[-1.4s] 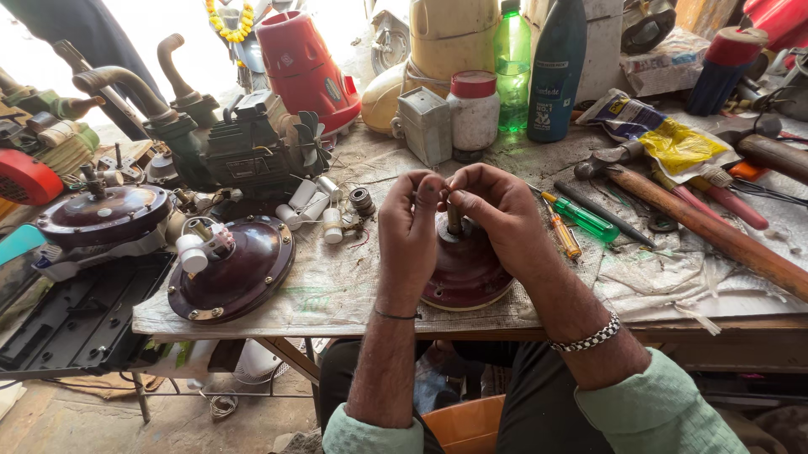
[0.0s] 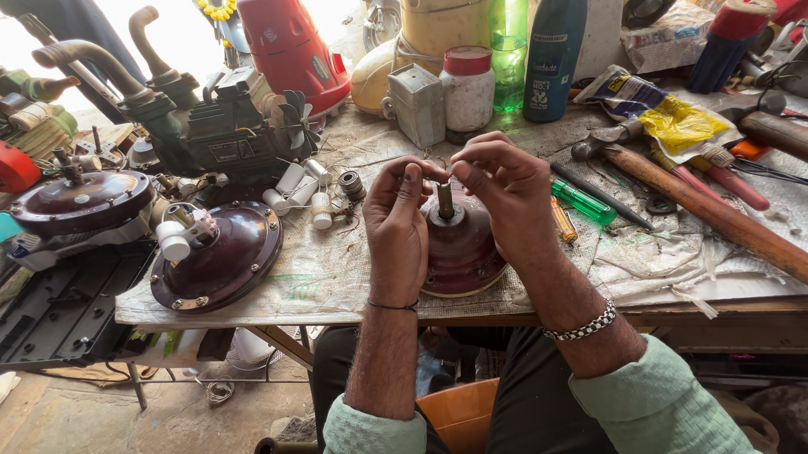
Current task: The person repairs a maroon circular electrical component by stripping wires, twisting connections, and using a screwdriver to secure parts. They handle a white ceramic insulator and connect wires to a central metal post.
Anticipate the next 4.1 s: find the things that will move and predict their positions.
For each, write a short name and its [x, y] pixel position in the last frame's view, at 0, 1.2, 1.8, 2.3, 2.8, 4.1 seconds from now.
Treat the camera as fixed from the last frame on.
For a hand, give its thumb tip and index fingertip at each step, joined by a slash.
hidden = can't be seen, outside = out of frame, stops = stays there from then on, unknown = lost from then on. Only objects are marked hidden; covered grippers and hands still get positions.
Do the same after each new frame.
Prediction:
left hand: [412, 169]/[425, 166] [415, 165]/[408, 158] [435, 169]/[432, 150] [421, 177]/[415, 163] [408, 173]/[407, 162] [409, 175]/[405, 164]
right hand: [455, 168]/[454, 160] [477, 154]/[454, 145] [470, 155]/[465, 148] [471, 159]/[475, 151] [475, 158]/[478, 149] [472, 163]/[472, 157]

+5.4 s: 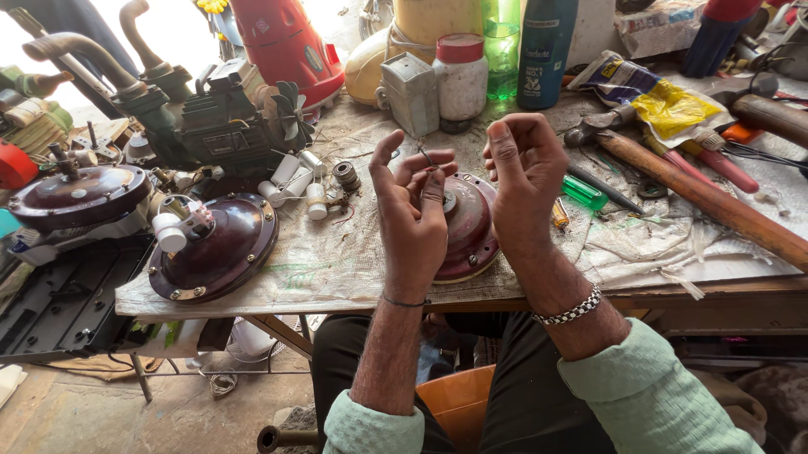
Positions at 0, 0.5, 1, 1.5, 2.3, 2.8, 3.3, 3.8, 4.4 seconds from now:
maroon fan motor with bare central shaft and wires: [449, 228] [449, 228] [449, 226] [447, 226] [454, 224] [451, 223] [450, 226] [448, 226] [536, 278]
left hand: [440, 179]/[404, 138] [437, 177]/[396, 135] [457, 199]/[366, 138] [480, 257]/[375, 165] [486, 257]/[385, 168] [486, 247]/[397, 162] [494, 126]/[468, 147] [480, 102]/[475, 161] outside/[518, 108]
right hand: [496, 127]/[495, 134] [506, 121]/[495, 134] [449, 167]/[427, 141] [427, 199]/[445, 170] [441, 194]/[450, 169] [468, 196]/[482, 147] [463, 291]/[508, 183] [464, 287]/[510, 185] [502, 356]/[485, 257]

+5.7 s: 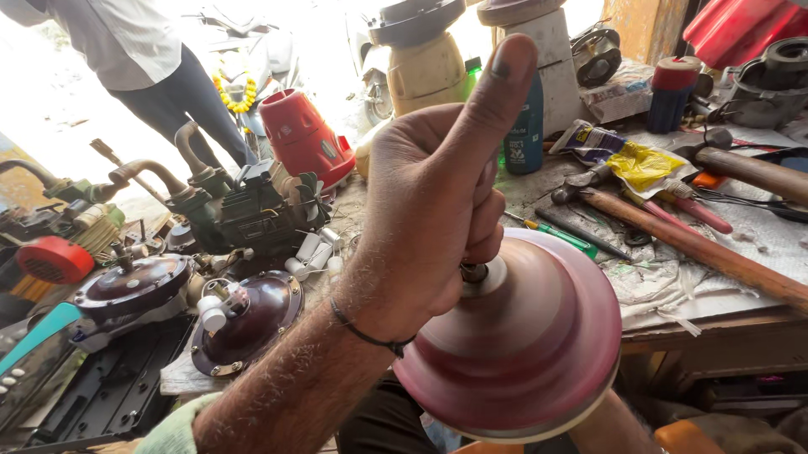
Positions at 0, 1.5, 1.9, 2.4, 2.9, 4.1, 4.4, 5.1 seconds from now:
maroon fan motor with bare central shaft and wires: [505, 328] [470, 303] [464, 291] [467, 288] [465, 285] [465, 288] [461, 290] [459, 290]
small amber-handled screwdriver: [547, 254] [547, 254] [547, 254] [547, 254] [547, 254] [528, 271] [498, 279] [485, 276]
left hand: [507, 50]/[445, 172] [477, 195]/[462, 239] [467, 193]/[465, 222] [466, 249]/[469, 236] [464, 252]/[439, 220] [457, 238]/[452, 228] [453, 233]/[457, 224] [452, 232]/[449, 231]
right hand: [527, 363]/[511, 306] [586, 364]/[585, 366] [571, 287]/[584, 277] [504, 264]/[519, 243] [576, 227]/[592, 212] [512, 281]/[517, 251] [493, 294]/[490, 266] [482, 286]/[480, 260]

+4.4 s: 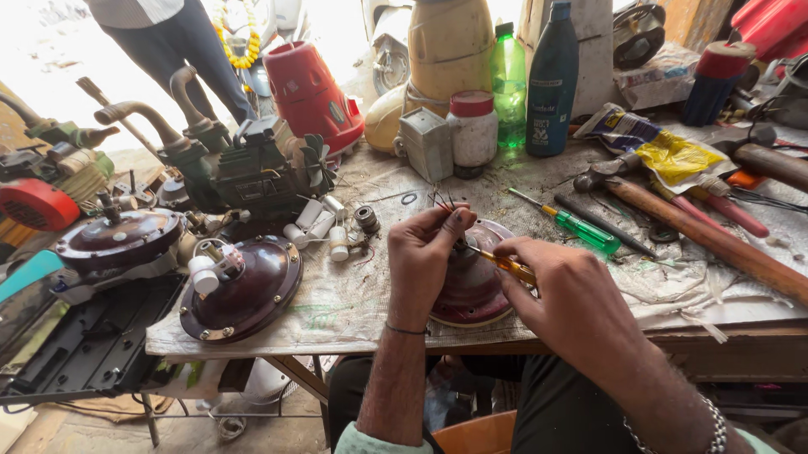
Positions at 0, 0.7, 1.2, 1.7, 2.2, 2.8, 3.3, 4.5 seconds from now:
small amber-handled screwdriver: [510, 265] [497, 260] [505, 261] [507, 256] [517, 252] [497, 249] [498, 243] hidden
left hand: [464, 213]/[467, 204] [463, 211]/[459, 210] [460, 218]/[459, 208] [460, 213]/[462, 209] [460, 212]/[464, 209] [460, 212]/[466, 211] [458, 214]/[467, 214] [454, 257]/[458, 209]
right hand: [502, 280]/[501, 250] [490, 271]/[491, 243] [497, 273]/[494, 242] [495, 265]/[493, 244] [493, 257]/[484, 243] [500, 256]/[488, 247] [505, 256]/[491, 233] [495, 256]/[475, 244]

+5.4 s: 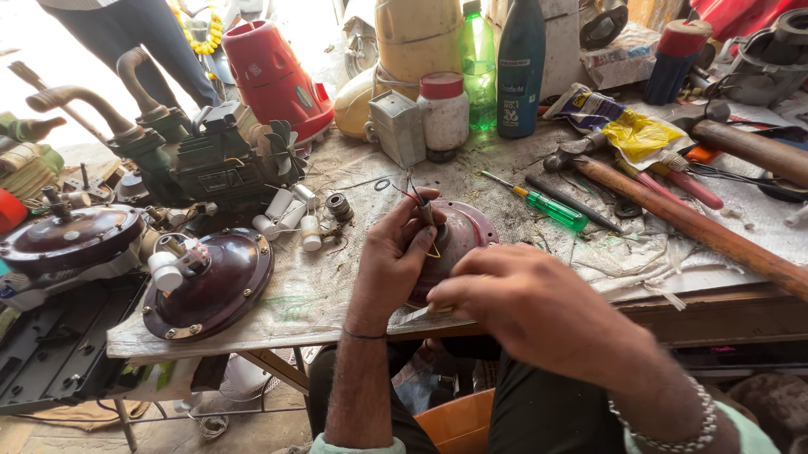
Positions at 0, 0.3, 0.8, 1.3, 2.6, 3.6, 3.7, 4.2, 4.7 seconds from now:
small amber-handled screwdriver: hidden [494, 232] [475, 241] [446, 236] [458, 239] [456, 237] [462, 236] [458, 235] [482, 238]
left hand: [430, 229]/[434, 193] [423, 211]/[431, 198] [425, 207]/[431, 197] [429, 196]/[433, 197] [430, 200]/[433, 203] [389, 131]/[446, 132] [392, 135]/[449, 135] [401, 152]/[450, 144] [401, 147]/[455, 153]
right hand: [470, 310]/[442, 300] [494, 247]/[483, 220] [475, 257]/[466, 231] [454, 256]/[457, 236] [462, 235]/[453, 249] [457, 234]/[453, 239] [466, 241]/[465, 231] stops

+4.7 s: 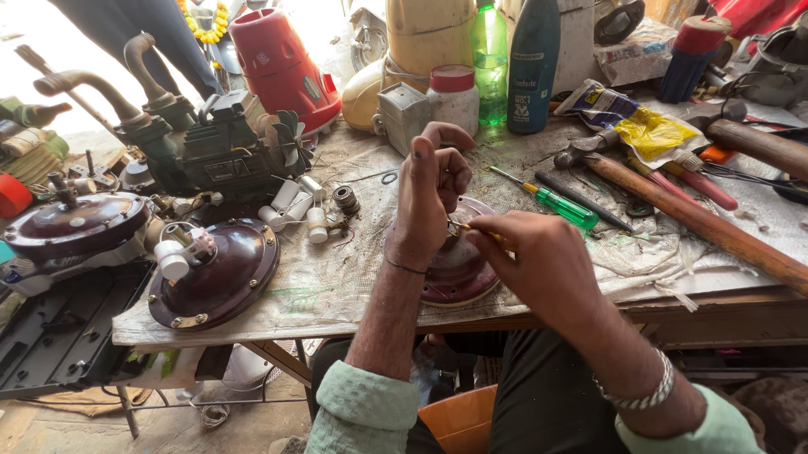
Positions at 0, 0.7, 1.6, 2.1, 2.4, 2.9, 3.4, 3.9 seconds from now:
small amber-handled screwdriver: [490, 235] [466, 224] [453, 220] [489, 229] [514, 236] [485, 226] [464, 229] [492, 237]
left hand: [411, 140]/[464, 148] [403, 135]/[468, 149] [441, 234]/[443, 174] [425, 226]/[442, 175] [428, 225]/[442, 180] [428, 206]/[443, 192] [429, 206]/[439, 190] [432, 197]/[444, 196]
right hand: [471, 240]/[471, 223] [471, 234]/[464, 219] [489, 244]/[456, 222] [475, 260]/[458, 254] [502, 256]/[465, 253] [499, 244]/[483, 226] [475, 248]/[468, 227] [465, 239]/[459, 221]

